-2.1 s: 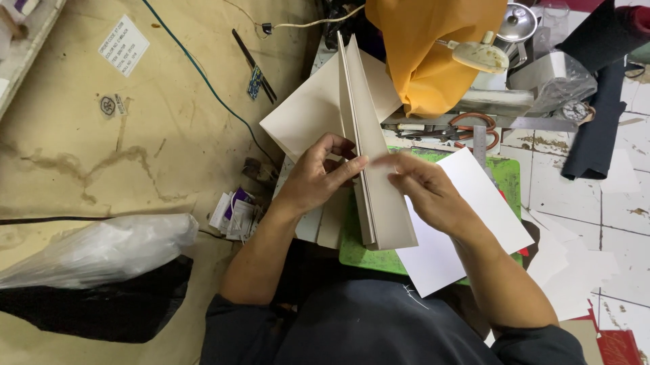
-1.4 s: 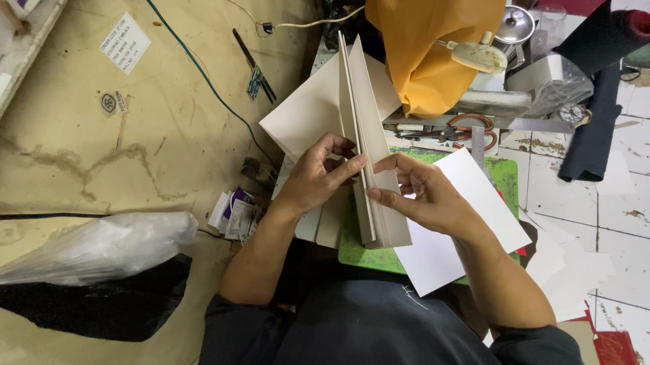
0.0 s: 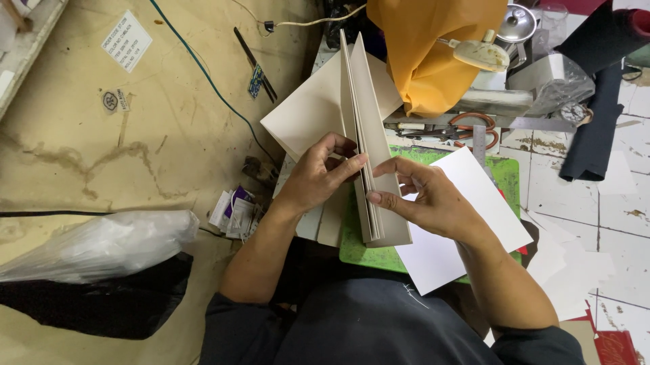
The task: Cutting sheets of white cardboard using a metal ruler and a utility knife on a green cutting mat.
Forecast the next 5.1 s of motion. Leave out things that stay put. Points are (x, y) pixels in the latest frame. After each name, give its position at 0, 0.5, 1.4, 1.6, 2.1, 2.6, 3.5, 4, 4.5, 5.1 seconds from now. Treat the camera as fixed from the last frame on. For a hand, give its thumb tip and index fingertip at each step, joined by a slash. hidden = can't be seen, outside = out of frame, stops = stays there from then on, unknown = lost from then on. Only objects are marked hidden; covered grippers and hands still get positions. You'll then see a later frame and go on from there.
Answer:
stack of white cardboard sheets: (372, 146) (369, 146) (370, 146) (371, 146) (371, 146) (370, 145) (369, 143) (411, 153) (592, 206) (528, 155)
smaller white cardboard sheet: (467, 217) (467, 217) (467, 217) (467, 217) (467, 217) (467, 217) (467, 217) (467, 217) (430, 218) (339, 204)
left hand: (364, 156)/(355, 147) (364, 156)/(354, 146) (362, 157)/(353, 149) (362, 157)/(353, 149) (360, 156)/(352, 149) (362, 157)/(354, 150) (369, 164)/(359, 154) (377, 184)/(375, 174) (437, 184)/(423, 160) (276, 178)/(278, 177)
right hand: (378, 199)/(375, 174) (385, 191)/(376, 161) (377, 199)/(372, 181) (375, 199)/(371, 180) (389, 195)/(379, 180) (403, 189)/(380, 186) (390, 198)/(380, 162) (458, 172)/(446, 142) outside (617, 255)/outside

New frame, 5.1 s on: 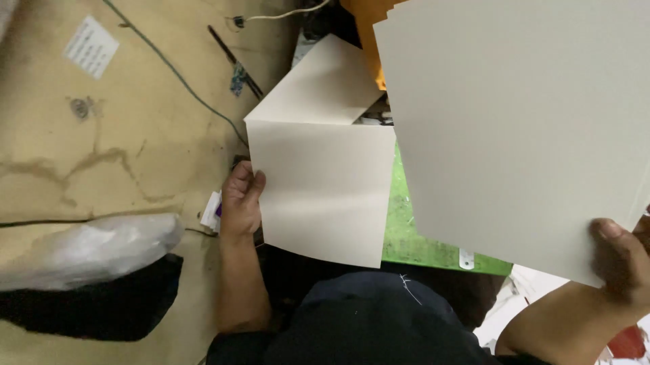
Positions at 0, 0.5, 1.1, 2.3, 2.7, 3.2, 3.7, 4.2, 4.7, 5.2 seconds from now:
stack of white cardboard sheets: (518, 132) (421, 106) (253, 101) (369, 129) (369, 138) (361, 145) (336, 142) (325, 126) (333, 138) (332, 140)
smaller white cardboard sheet: (320, 193) (300, 176) (288, 152) (382, 157) (389, 164) (379, 166) (363, 156) (358, 144) stops
left hand: (261, 172)/(263, 171) (244, 177)/(239, 187) (236, 177)/(226, 173) (331, 185)/(313, 154) (334, 185)/(319, 157) (326, 190)/(317, 171) (313, 187)/(310, 173) (318, 179)/(304, 156) (320, 180)/(321, 173) (329, 180)/(325, 176)
right hand: (612, 228)/(649, 198) (491, 187)/(518, 149) (382, 167)/(378, 157) (438, 175)/(432, 171) (449, 178)/(444, 158) (443, 181)/(440, 157) (421, 158)/(414, 136) stops

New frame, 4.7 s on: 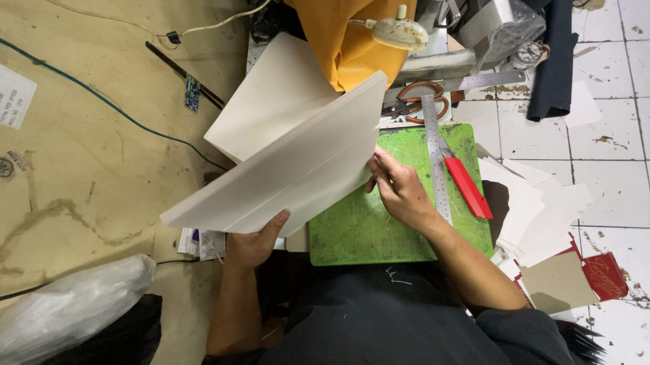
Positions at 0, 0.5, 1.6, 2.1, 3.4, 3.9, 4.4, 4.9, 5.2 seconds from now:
stack of white cardboard sheets: (284, 162) (284, 164) (167, 150) (291, 193) (341, 190) (330, 198) (326, 204) stops
smaller white cardboard sheet: (305, 180) (302, 181) (252, 157) (319, 189) (363, 185) (355, 194) (348, 197) stops
metal ruler: (437, 165) (437, 165) (437, 165) (437, 165) (437, 165) (437, 160) (426, 167) stops
left hand: (277, 211)/(278, 202) (286, 209)/(283, 204) (257, 213)/(251, 238) (302, 249)/(290, 229) (378, 131)/(375, 127) (370, 156)/(377, 143) (365, 155)/(367, 148) stops
right hand: (376, 167)/(367, 142) (377, 166)/(365, 144) (312, 222)/(314, 245) (384, 211)/(384, 204) (410, 225)/(405, 220) (438, 223)/(452, 214) (443, 231)/(456, 218) (440, 228)/(453, 217) (438, 233)/(443, 229)

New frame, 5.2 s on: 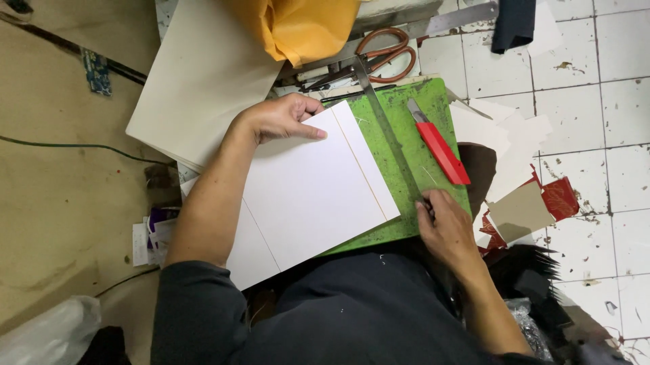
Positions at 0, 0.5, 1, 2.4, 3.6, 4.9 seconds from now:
metal ruler: (392, 140) (408, 169) (393, 171) (374, 168) stops
right hand: (416, 208)/(421, 202) (421, 240)/(424, 212) (413, 243)/(416, 215) (407, 246)/(405, 219) stops

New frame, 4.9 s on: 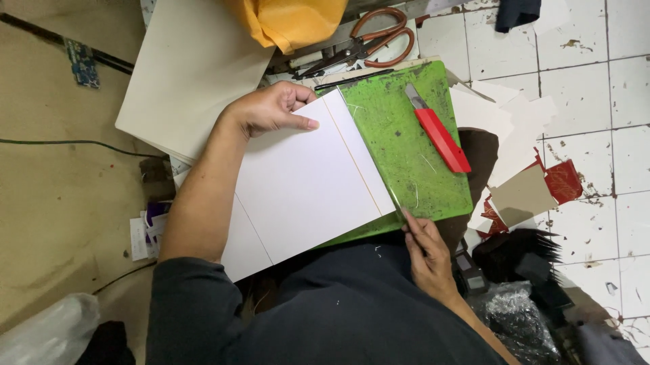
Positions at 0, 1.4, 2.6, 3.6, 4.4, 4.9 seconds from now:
stack of white cardboard sheets: (284, 188) (284, 186) (282, 187) (310, 176) stops
smaller white cardboard sheet: (306, 177) (305, 177) (303, 174) (280, 173) (290, 181) (289, 187)
metal ruler: (373, 158) (376, 157) (390, 148) stops
left hand: (317, 129)/(321, 118) (317, 128)/(320, 119) (313, 135)/(312, 123) (225, 252)/(193, 241) (205, 193)/(185, 176) (214, 204)/(195, 185)
right hand: (407, 236)/(407, 211) (409, 235)/(409, 208) (382, 227)/(393, 200) (318, 143)/(316, 138) (341, 153)/(335, 126) (341, 159)/(340, 133)

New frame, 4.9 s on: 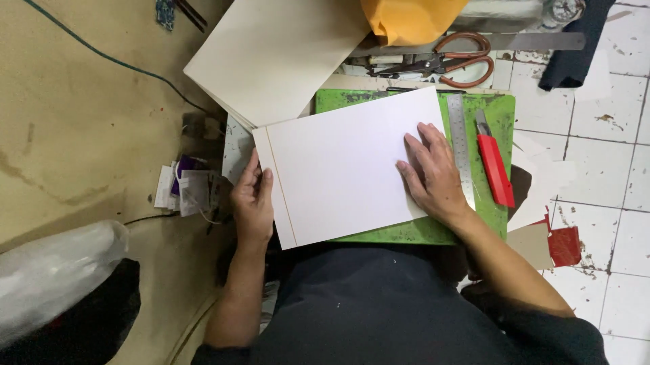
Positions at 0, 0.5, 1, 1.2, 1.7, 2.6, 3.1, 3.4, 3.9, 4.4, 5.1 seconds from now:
metal ruler: (462, 164) (462, 164) (462, 164) (462, 164) (462, 164) (474, 173) (396, 160) (399, 156) stops
left hand: (267, 172)/(253, 149) (280, 229)/(265, 206) (293, 268)/(281, 243) (296, 275)/(282, 249) (333, 190)/(330, 169) (379, 133)/(373, 103) (375, 127)/(375, 109) (375, 126)/(381, 106) stops
right hand: (400, 162)/(405, 138) (401, 164)/(406, 138) (401, 164)/(409, 136) (402, 164)/(409, 137) (432, 173)/(440, 150) (478, 256)/(494, 230) (403, 241)/(412, 219) (403, 238)/(413, 216) (403, 238)/(413, 215) (406, 246)/(412, 223) (407, 246)/(413, 222)

